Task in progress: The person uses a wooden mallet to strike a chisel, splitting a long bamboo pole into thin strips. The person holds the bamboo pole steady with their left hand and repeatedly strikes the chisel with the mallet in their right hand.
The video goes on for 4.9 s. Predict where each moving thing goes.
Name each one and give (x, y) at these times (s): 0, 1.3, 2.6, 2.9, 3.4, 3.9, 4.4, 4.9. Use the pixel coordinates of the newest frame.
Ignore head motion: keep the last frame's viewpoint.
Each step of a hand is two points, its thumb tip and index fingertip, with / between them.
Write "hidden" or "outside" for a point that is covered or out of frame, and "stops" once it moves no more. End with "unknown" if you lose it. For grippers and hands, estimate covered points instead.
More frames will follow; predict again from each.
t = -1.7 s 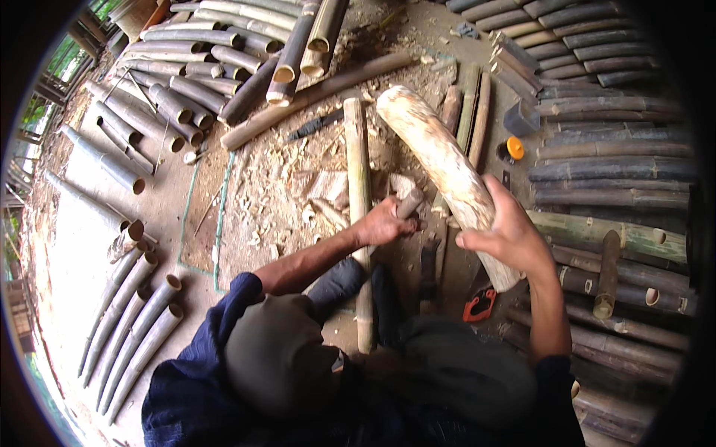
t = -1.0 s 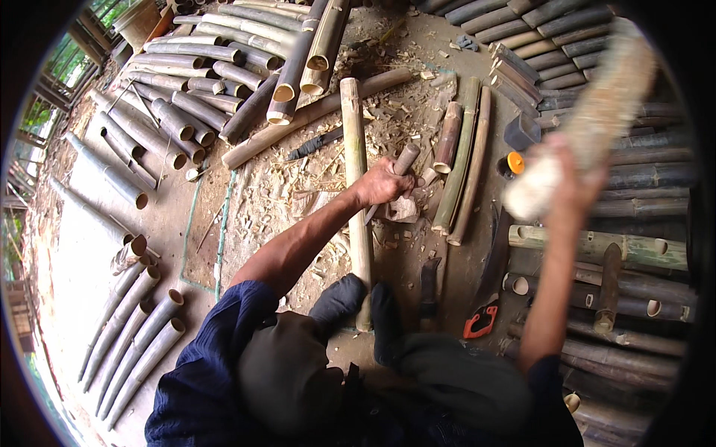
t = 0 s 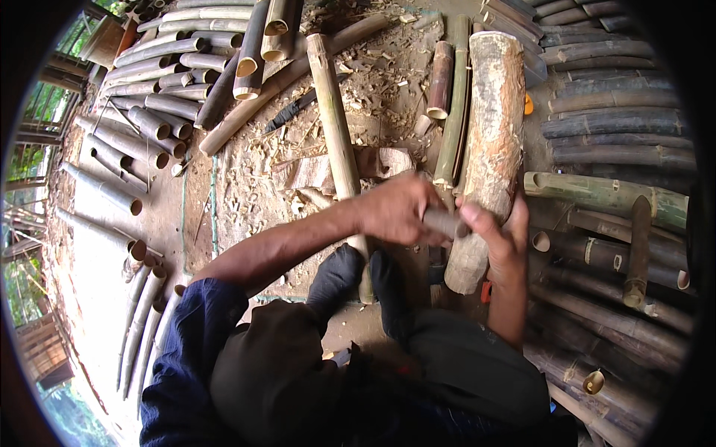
thick wooden log mallet: (493, 156) (638, 120) (518, 157) (503, 166) (511, 171) (616, 159) (605, 120) (625, 125)
wooden-handled chisel: (423, 219) (381, 172) (390, 195) (386, 199) (389, 207) (398, 219) (393, 214) (391, 215)
left hand: (433, 244)/(425, 230) (412, 173)/(406, 182) (429, 193)/(422, 202) (421, 196)/(409, 212) (421, 210)/(421, 213) (431, 226)/(414, 234) (421, 222)/(411, 228) (414, 225)/(405, 228)
right hand: (470, 208)/(482, 171) (613, 95)/(622, 70) (499, 215)/(517, 168) (485, 228)/(508, 175) (489, 235)/(511, 181) (586, 210)/(592, 153) (572, 178)/(579, 114) (580, 178)/(589, 128)

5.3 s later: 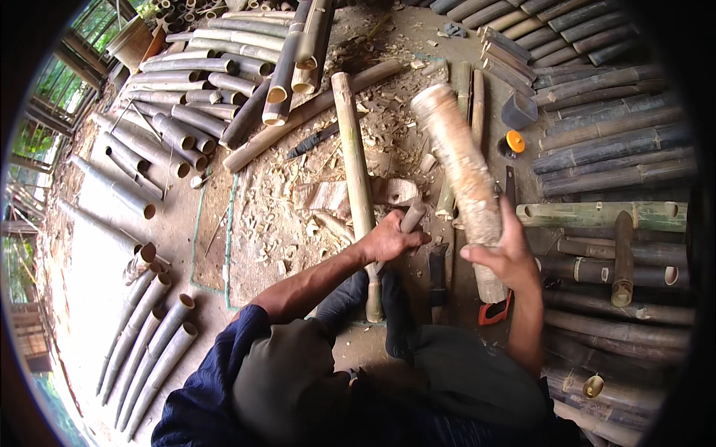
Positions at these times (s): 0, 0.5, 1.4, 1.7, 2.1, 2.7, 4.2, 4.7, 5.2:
thick wooden log mallet: (470, 184) (539, 179) (510, 198) (509, 199) (585, 168) (601, 148) (452, 212) (459, 217) (452, 216)
wooden-handled chisel: (399, 235) (401, 215) (400, 228) stops
left hand: (428, 236)/(416, 244) (427, 221)/(417, 229) (431, 229)/(422, 238) (434, 231)/(418, 244) (429, 237)/(417, 245) (425, 233)/(420, 238) stops
right hand: (468, 245)/(488, 190) (515, 229)/(523, 193) (493, 246)/(507, 203) (491, 248)/(508, 204) (552, 220)/(565, 179) (537, 194)/(566, 141) (488, 262)/(492, 228) (476, 285)/(490, 237) (487, 272)/(494, 235)

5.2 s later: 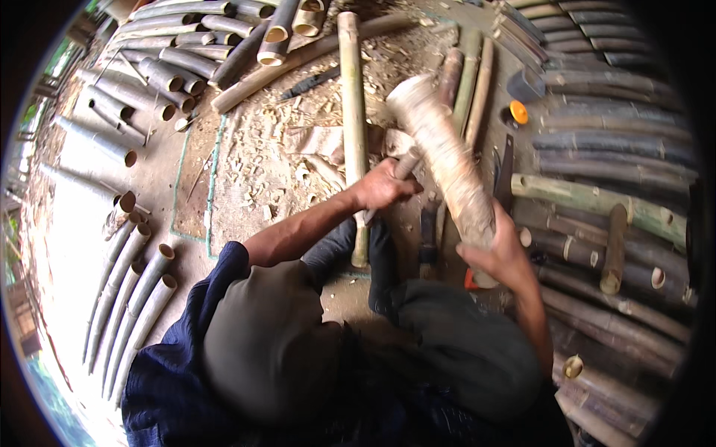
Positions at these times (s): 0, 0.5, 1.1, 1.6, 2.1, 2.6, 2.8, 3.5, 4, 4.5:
thick wooden log mallet: (453, 173) (450, 168) (472, 155) (465, 165) (444, 186) (488, 162) (473, 179) (433, 201) (431, 204) (456, 221)
wooden-handled chisel: (393, 181) (387, 183) (388, 184) (390, 186) (390, 182) (398, 246) (382, 200) (285, 109) (334, 102) (327, 169)
long pale bamboo pole: (355, 137) (355, 137) (355, 137) (355, 137) (355, 137) (355, 137) (355, 137) (355, 137) (351, 135) (354, 189)
left hand: (416, 192)/(413, 194) (414, 194)/(409, 197) (413, 193)/(406, 198) (410, 192)/(404, 196) (416, 192)/(408, 199) (413, 252)/(414, 245) (411, 219)/(404, 217) (264, 77)/(285, 78) (357, 100)/(341, 101) (367, 173)/(343, 166)
right hand: (485, 235)/(495, 198) (471, 237)/(493, 190) (492, 221)/(504, 175) (486, 228)/(507, 172) (464, 242)/(481, 196) (483, 196)/(479, 183) (462, 209)/(462, 194) (426, 234)/(431, 213) (425, 236)/(431, 212) (445, 248)/(451, 229)

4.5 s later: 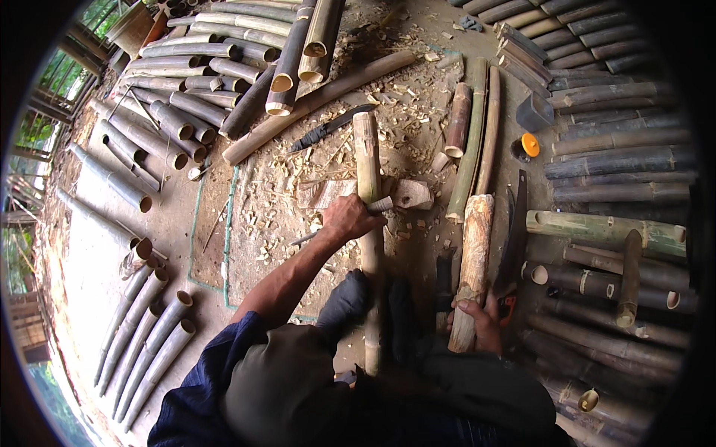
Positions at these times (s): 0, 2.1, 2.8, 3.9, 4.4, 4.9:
thick wooden log mallet: (473, 272) (448, 262) (444, 260) stops
wooden-handled chisel: (345, 220) (337, 230) (298, 145) (321, 200) (326, 207) (303, 140)
long pale bamboo pole: (373, 240) (373, 231) (361, 208) stops
left hand: (385, 224)/(361, 215) (372, 231)/(349, 229) (274, 112)/(294, 117) (312, 165)/(324, 180) (319, 171)/(329, 188) (283, 109)/(294, 119)
right hand: (463, 301)/(469, 279) (443, 292)/(448, 275) (440, 289)/(445, 269) stops

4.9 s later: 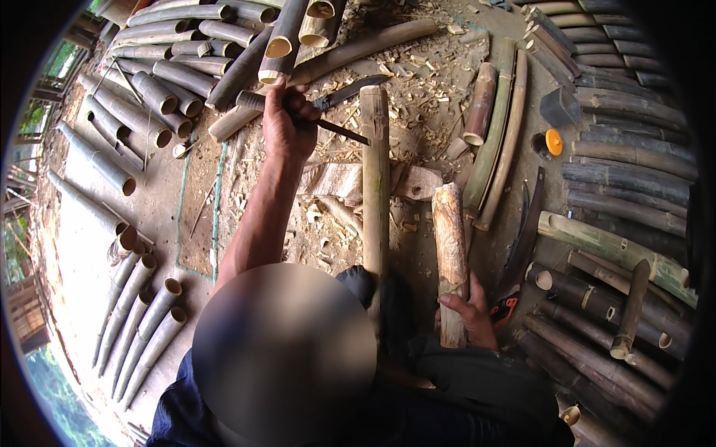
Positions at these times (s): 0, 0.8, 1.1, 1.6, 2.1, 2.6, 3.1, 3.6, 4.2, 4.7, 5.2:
thick wooden log mallet: (451, 263) (451, 263) (452, 263) hidden hidden (514, 45) (530, 149) (515, 167) hidden hidden (545, 57)
wooden-handled chisel: (302, 116) (308, 115) (312, 114) (369, 85) (380, 82) (365, 85) (330, 121) (313, 151) (349, 129) (356, 130) (306, 159)
left hand: (279, 79)/(293, 91) (288, 78)/(300, 88) (298, 74)/(310, 87) (394, 57)/(392, 74) (405, 59)/(400, 75) (387, 66)/(385, 79) (358, 95)/(344, 117) (304, 114)/(309, 133) (368, 96)/(367, 125) (377, 107)/(375, 129) (294, 123)/(294, 133)

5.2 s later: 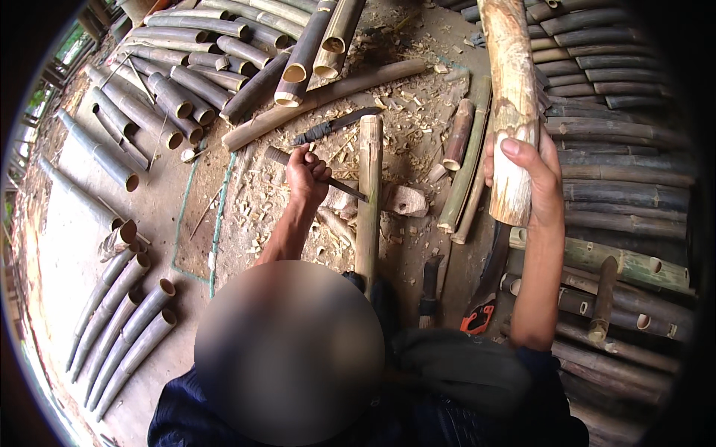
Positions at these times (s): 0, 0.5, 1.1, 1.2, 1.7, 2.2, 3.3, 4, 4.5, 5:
thick wooden log mallet: (514, 101) (516, 141) (522, 141) (531, 139) (529, 132) (348, 114) (526, 126) (529, 159) (519, 177) (516, 180)
wooden-handled chisel: (315, 173) (318, 189) (324, 186) (324, 186) (332, 182) (360, 173) (364, 124) (340, 128) (324, 172) (335, 171)
left hand: (309, 140)/(308, 149) (311, 155)/(313, 173) (324, 154)/(326, 172) (323, 153)/(326, 171) (345, 150)/(344, 171) (378, 159)/(383, 172) (380, 109)/(371, 121) (349, 103)/(333, 119) (319, 141)/(317, 156) (337, 142)/(333, 159)
right hand: (513, 139)/(503, 114) (511, 186)/(505, 157) (516, 186)/(510, 153) (523, 187)/(516, 151) (518, 183)/(518, 135) (435, 161)/(410, 91) (521, 169)/(524, 131) (524, 203)/(520, 171) (511, 226)/(513, 191) (507, 228)/(512, 192)

